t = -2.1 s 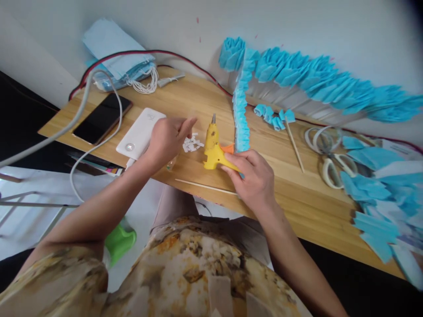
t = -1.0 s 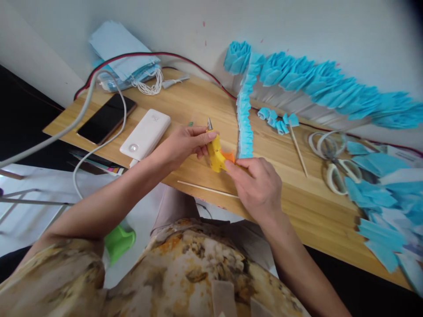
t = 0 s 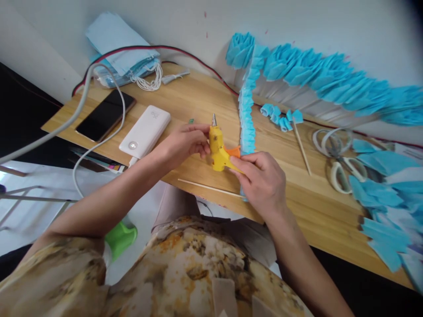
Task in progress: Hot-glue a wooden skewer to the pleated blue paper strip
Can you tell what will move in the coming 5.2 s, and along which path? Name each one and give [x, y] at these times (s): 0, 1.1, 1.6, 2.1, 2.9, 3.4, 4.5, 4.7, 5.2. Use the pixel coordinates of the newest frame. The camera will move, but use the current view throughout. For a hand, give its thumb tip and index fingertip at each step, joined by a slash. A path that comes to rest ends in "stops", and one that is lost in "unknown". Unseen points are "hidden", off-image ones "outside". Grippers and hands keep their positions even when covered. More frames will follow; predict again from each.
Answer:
yellow hot glue gun: [219, 153] [215, 153] [216, 152] [216, 154] [246, 140] [271, 147] [274, 153] [273, 153] [267, 155]
left hand: [208, 143]/[220, 139] [207, 143]/[214, 137] [201, 146]/[218, 129] [211, 139]/[218, 135] [195, 135]/[191, 115] [206, 121]/[199, 152] [274, 141]/[270, 132] [278, 140]/[271, 136] [270, 139]/[271, 143]
right hand: [235, 165]/[227, 162] [228, 166]/[222, 168] [233, 163]/[224, 160] [231, 164]/[222, 161] [251, 154]/[252, 145] [275, 162]/[284, 154] [278, 169]/[281, 161] [277, 170]/[278, 161] [272, 170]/[268, 163]

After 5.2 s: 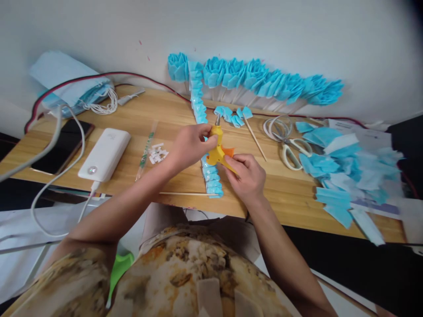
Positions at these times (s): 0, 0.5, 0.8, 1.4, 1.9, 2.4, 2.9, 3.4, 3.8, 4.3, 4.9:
yellow hot glue gun: [217, 152] [219, 152] [220, 150] [223, 149] [221, 152] [218, 152] [188, 145] [173, 142] stops
left hand: [214, 138]/[217, 141] [212, 139]/[214, 143] [212, 137]/[221, 137] [204, 133]/[206, 148] [227, 151]/[219, 146] [213, 150]/[214, 153] [189, 141]/[185, 142] [168, 141]/[172, 139] [161, 140]/[164, 142] [166, 135]/[173, 137] [165, 130]/[167, 140]
right hand: [226, 164]/[222, 159] [223, 163]/[219, 159] [227, 163]/[223, 158] [228, 162]/[232, 156] [226, 165]/[229, 158] [225, 166]/[226, 159] [198, 158]/[195, 149] [185, 152]/[180, 145] [183, 151]/[178, 144] [184, 153]/[175, 147] [184, 153]/[177, 148]

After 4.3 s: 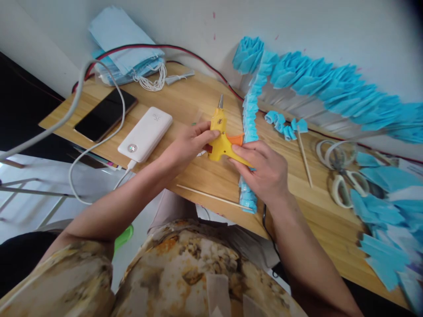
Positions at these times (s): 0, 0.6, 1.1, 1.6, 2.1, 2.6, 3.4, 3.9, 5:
yellow hot glue gun: [221, 143] [221, 143] [220, 145] [218, 145] [218, 144] [222, 145] [324, 230] [288, 196] [285, 190]
left hand: [221, 133]/[225, 135] [219, 126]/[218, 138] [215, 129]/[213, 141] [212, 129]/[215, 139] [213, 128]/[211, 144] [209, 127]/[216, 122] [200, 149]/[201, 157] [262, 173]/[260, 161] [289, 211]/[276, 196]
right hand: [233, 157]/[229, 149] [233, 157]/[229, 150] [232, 158]/[225, 154] [231, 158]/[221, 157] [230, 158]/[221, 159] [236, 156]/[229, 152] [325, 246]/[335, 238] [291, 210]/[307, 198] [303, 187]/[282, 179]

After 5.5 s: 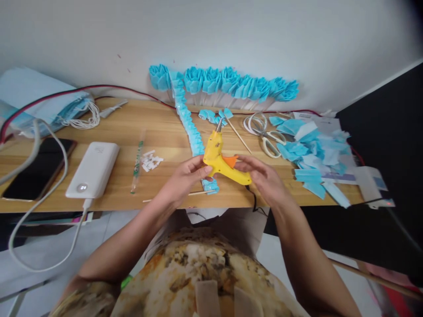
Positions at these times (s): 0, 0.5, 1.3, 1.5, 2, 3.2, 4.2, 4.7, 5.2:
yellow hot glue gun: [217, 159] [215, 160] [216, 169] [214, 170] [215, 166] [243, 150] [247, 165] stops
wooden skewer: [239, 137] [239, 137] [239, 137] [239, 137] [239, 137] [239, 137] [235, 131] [282, 142] hidden
left hand: [218, 169]/[219, 163] [211, 165]/[211, 155] [203, 155]/[209, 155] [201, 155]/[207, 156] [195, 160]/[206, 153] [191, 145]/[196, 141] [168, 182]/[173, 188] unknown
right hand: [250, 171]/[234, 156] [224, 183]/[224, 164] [221, 184]/[222, 173] [217, 184]/[219, 175] [222, 180]/[224, 173] [253, 161]/[253, 159] [246, 139]/[245, 140] [288, 153]/[285, 157] unknown

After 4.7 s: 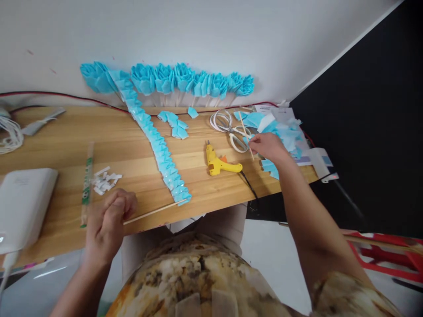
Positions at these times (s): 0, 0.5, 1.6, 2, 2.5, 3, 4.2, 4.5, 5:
yellow hot glue gun: [217, 164] [217, 164] [217, 164] [217, 164] [217, 164] [217, 164] [219, 160] [268, 146] [224, 172]
wooden skewer: [247, 137] hidden [215, 137] stops
clear plastic wrapper with green print: [87, 185] [87, 185] [87, 185] [87, 185] [87, 169] [94, 172] [90, 186] stops

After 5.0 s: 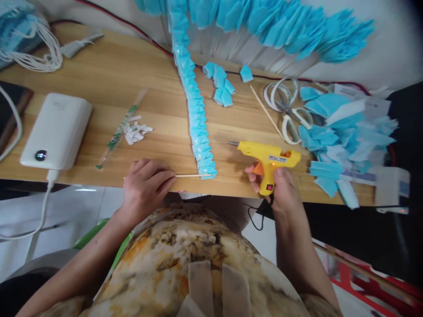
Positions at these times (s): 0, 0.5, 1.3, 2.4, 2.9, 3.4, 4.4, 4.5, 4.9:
yellow hot glue gun: [268, 160] [261, 166] [249, 168] [248, 168] [247, 168] [262, 160] [279, 164] [276, 158] [262, 116]
left hand: [174, 176]/[175, 176] [175, 175]/[175, 176] [174, 175]/[174, 175] [175, 175]/[174, 176] [175, 175]/[175, 176] [174, 177]/[176, 174] [181, 190]/[183, 192] [174, 187]/[178, 188] [174, 187]/[179, 180]
right hand: [274, 167]/[253, 169] [269, 171]/[248, 181] [254, 175]/[242, 186] [247, 176]/[248, 190] [247, 176]/[249, 192] [269, 163]/[245, 171] [275, 167]/[261, 165] [274, 160]/[258, 159] [256, 117]/[244, 127]

